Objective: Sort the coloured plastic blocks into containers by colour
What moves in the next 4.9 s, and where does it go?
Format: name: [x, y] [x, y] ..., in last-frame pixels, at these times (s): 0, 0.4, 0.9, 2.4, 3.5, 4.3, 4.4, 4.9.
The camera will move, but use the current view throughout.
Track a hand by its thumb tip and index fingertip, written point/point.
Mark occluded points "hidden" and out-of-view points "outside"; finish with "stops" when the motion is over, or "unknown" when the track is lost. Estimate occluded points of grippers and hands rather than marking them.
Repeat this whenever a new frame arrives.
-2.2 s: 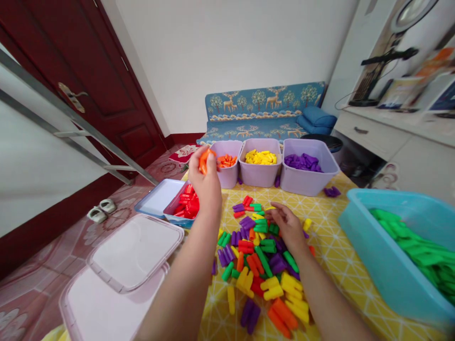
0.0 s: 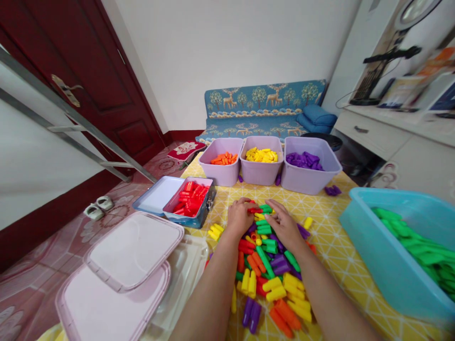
red plastic block: [252, 206] [253, 208] [247, 198] hidden [224, 197] stops
purple plastic blocks: hidden hidden hidden hidden [248, 218] [250, 206] [252, 205] [271, 208]
left hand: [251, 213]/[259, 207] [253, 212]/[259, 209] [243, 198]/[248, 197] unknown
right hand: [266, 215]/[265, 201] [267, 217]/[267, 200] [266, 215]/[265, 203] [269, 213]/[266, 207] [269, 213]/[266, 208] [271, 211]/[267, 211] [269, 211]/[267, 208] [271, 210]/[270, 208]

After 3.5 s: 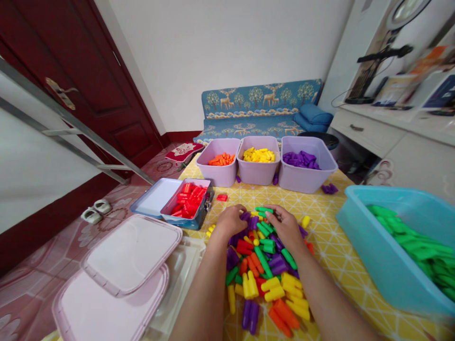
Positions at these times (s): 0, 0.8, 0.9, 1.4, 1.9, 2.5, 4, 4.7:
purple plastic blocks: [246, 218] [248, 206] [250, 205] [268, 208] [323, 183] [331, 182] hidden hidden
pile of mixed coloured blocks: [262, 262] [262, 262] [262, 262] [262, 262] [262, 262] [262, 262] [258, 248] [262, 244]
left hand: [244, 223]/[249, 213] [252, 207]/[253, 200] [256, 207]/[255, 201] [260, 208]/[258, 207] [252, 214]/[250, 200] [256, 207]/[253, 202] [248, 200]/[255, 205] [257, 207]/[256, 199]
right hand: [267, 212]/[264, 207] [268, 210]/[265, 210] [267, 211]/[265, 207] [269, 210]/[268, 207] [320, 188]/[319, 190] [326, 189]/[327, 195] [263, 251]/[260, 224] [262, 216]/[261, 202]

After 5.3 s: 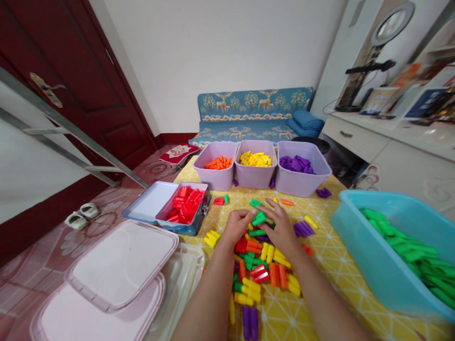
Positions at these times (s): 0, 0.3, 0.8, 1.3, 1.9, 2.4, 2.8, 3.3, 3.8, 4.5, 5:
red plastic block: [219, 201] [219, 201] [219, 201] [231, 201] [254, 202] stops
green plastic block: [259, 218] [275, 210] hidden hidden hidden hidden hidden hidden hidden hidden hidden
yellow plastic blocks: hidden hidden hidden hidden hidden hidden [253, 221] [260, 222] [259, 211] [260, 216] [268, 160]
left hand: [256, 211]/[253, 224] [255, 208]/[257, 219] [247, 208]/[250, 208] [239, 208]/[237, 203] [242, 203]/[242, 215] [252, 209]/[253, 216] [251, 224]/[258, 213] [257, 217]/[257, 211] [256, 212]/[255, 206] [256, 211]/[256, 211] [250, 207]/[251, 207]
right hand: [260, 221]/[256, 209] [277, 211]/[272, 203] [405, 214]/[369, 189] [285, 211]/[292, 207] [285, 258]/[279, 247] [265, 224]/[261, 223] [269, 246]/[266, 235] [266, 227]/[269, 225] [258, 219]/[260, 205] [258, 217]/[262, 213] [267, 170]/[270, 163]

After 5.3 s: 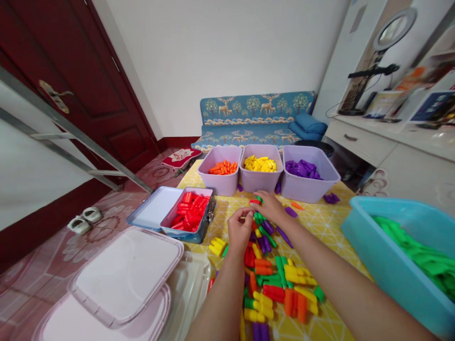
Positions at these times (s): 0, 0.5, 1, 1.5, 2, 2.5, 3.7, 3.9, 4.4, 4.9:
pile of mixed coloured blocks: [270, 262] [271, 263] [271, 263] [267, 258] [266, 257] [267, 256] [264, 259] [267, 253] [274, 250] [275, 252]
left hand: [252, 213]/[255, 211] [250, 210]/[253, 208] [250, 210]/[256, 212] [255, 214]/[259, 214] [260, 218]/[262, 215] [265, 219]/[266, 221] outside/[253, 275] [282, 311]/[261, 255] [261, 231]/[256, 216] [263, 228]/[263, 217]
right hand: [253, 203]/[253, 194] [279, 203]/[277, 202] [298, 264]/[298, 237] [271, 249]/[277, 219] [270, 243]/[270, 221] [272, 246]/[272, 219] [280, 242]/[274, 232] [280, 245]/[273, 231] [286, 239]/[276, 234] [276, 227]/[274, 220]

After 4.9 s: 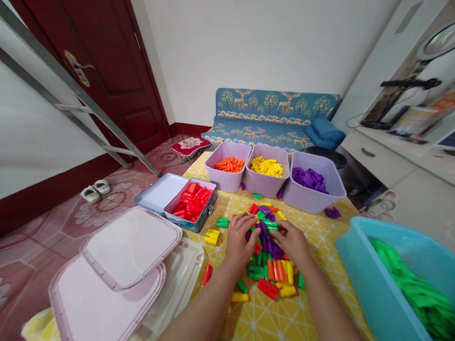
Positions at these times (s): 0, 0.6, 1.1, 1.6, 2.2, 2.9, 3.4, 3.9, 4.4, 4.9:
green plastic blocks: [272, 225] [271, 234] [376, 230] hidden hidden hidden hidden hidden hidden hidden
purple plastic blocks: hidden hidden hidden hidden [252, 233] [251, 226] [259, 229] [265, 234] [317, 182] hidden
left hand: [259, 229]/[260, 219] [264, 239]/[267, 232] [262, 240]/[269, 230] [260, 238]/[260, 214] [259, 233]/[258, 236] [248, 231]/[253, 220] [255, 232]/[260, 221] [258, 234]/[269, 227] [251, 232]/[261, 227] [249, 233]/[256, 220]
right hand: [272, 230]/[271, 223] [277, 234]/[275, 231] [371, 235]/[370, 239] [271, 233]/[271, 219] [289, 231]/[288, 226] [266, 242]/[269, 238] [263, 239]/[266, 222] [261, 239]/[266, 233] [321, 181]/[322, 184] [261, 207]/[262, 200]

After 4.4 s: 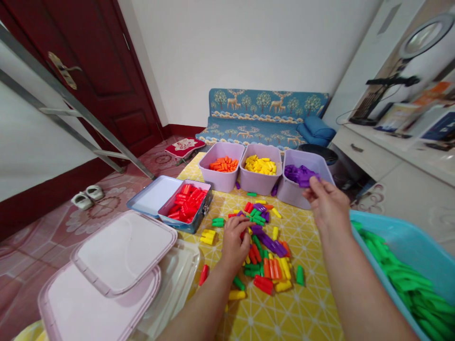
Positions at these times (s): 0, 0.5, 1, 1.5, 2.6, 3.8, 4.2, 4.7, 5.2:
green plastic blocks: hidden hidden hidden hidden [266, 228] [250, 240] [250, 243] [397, 241] hidden
pile of mixed coloured blocks: [262, 251] [261, 251] [260, 254] [260, 257] [260, 263] [259, 265] [260, 266] [262, 262] [259, 259]
left hand: [246, 231]/[256, 225] [244, 232]/[251, 218] [251, 237]/[249, 213] [242, 227]/[244, 214] [266, 270]/[266, 251] [248, 225]/[248, 224] [249, 227]/[250, 224] [235, 226]/[228, 214] [248, 234]/[241, 213]
right hand: [310, 178]/[312, 180] [255, 206]/[257, 199] [254, 212]/[250, 210] [255, 219]/[251, 221] [265, 230]/[265, 225] [252, 241]/[250, 240] [251, 243]/[247, 232] [407, 246]/[370, 227] [257, 226]/[256, 207]

